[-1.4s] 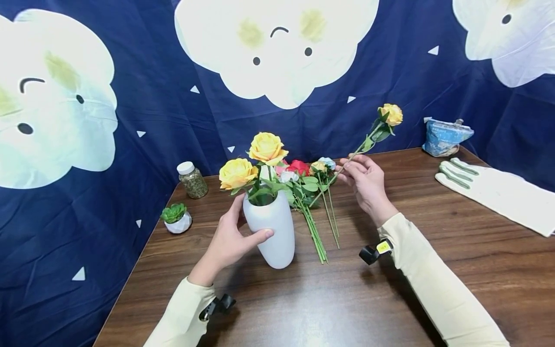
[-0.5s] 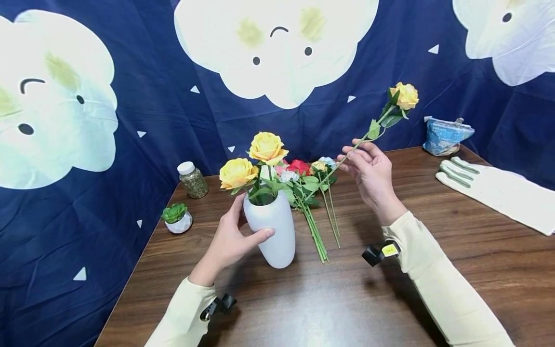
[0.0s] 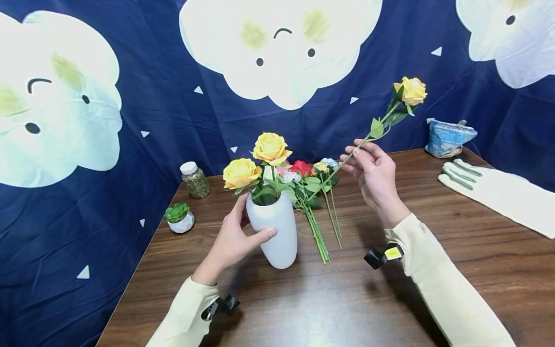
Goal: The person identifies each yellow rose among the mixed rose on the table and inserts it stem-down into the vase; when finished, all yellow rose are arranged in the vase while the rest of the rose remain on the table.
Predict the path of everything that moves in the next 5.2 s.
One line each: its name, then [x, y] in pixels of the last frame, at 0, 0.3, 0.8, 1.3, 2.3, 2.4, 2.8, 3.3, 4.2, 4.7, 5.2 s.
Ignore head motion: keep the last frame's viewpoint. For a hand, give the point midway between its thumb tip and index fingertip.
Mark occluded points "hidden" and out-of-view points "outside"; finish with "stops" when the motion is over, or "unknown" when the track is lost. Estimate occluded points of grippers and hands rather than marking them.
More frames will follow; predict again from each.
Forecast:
yellow rose: [376, 127] [382, 126] [382, 126] [378, 120] [314, 122] [308, 123] [279, 130] [266, 138] [271, 137] [265, 143] [263, 142]
right hand: [348, 143] [349, 142] [346, 143] [343, 134] [289, 138] [283, 144] [265, 159] [263, 172] [264, 169] [274, 185] [326, 164]

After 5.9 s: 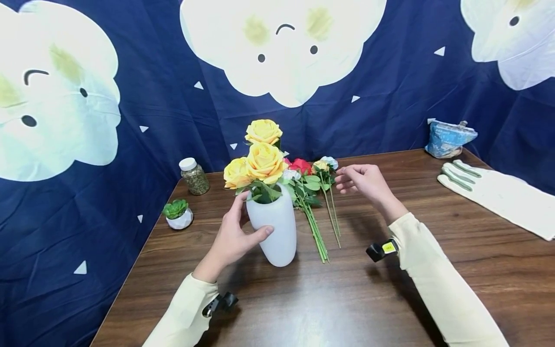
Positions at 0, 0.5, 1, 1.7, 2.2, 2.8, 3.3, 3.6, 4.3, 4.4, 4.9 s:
right hand: [334, 172] [326, 186] [326, 192] [325, 196] [322, 199] stops

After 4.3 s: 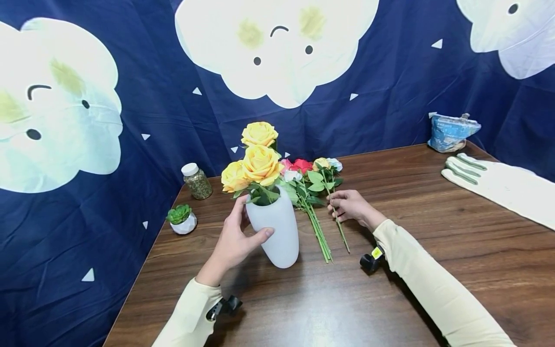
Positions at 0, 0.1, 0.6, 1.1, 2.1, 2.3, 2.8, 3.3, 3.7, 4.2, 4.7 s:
yellow rose: [327, 188] [327, 187] [327, 186] [330, 183] [343, 174] [346, 172] [355, 166] [363, 162] [371, 159] [381, 155] [389, 154]
right hand: [322, 202] [322, 202] [321, 200] [321, 198] [330, 187] [332, 184] [340, 178] [345, 174] [349, 170] [357, 164] [363, 162]

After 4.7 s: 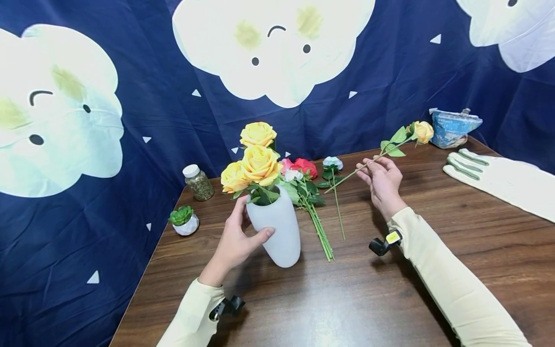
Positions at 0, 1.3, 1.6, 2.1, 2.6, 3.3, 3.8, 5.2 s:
yellow rose: [388, 151] [378, 142] [377, 140] [374, 136] [373, 133] stops
right hand: [363, 160] [354, 149] [353, 147] [352, 144] [350, 141] [345, 140] stops

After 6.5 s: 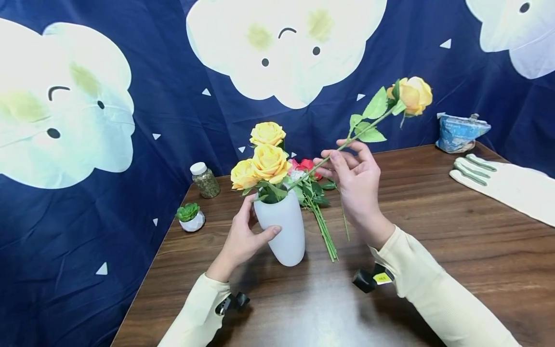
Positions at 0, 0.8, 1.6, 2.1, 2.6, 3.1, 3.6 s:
yellow rose: [364, 131] [336, 118] [305, 139] [302, 138] [270, 142] [285, 137] [280, 146]
right hand: [328, 147] [306, 138] [283, 168] [284, 164] [273, 172] [280, 165] [283, 183]

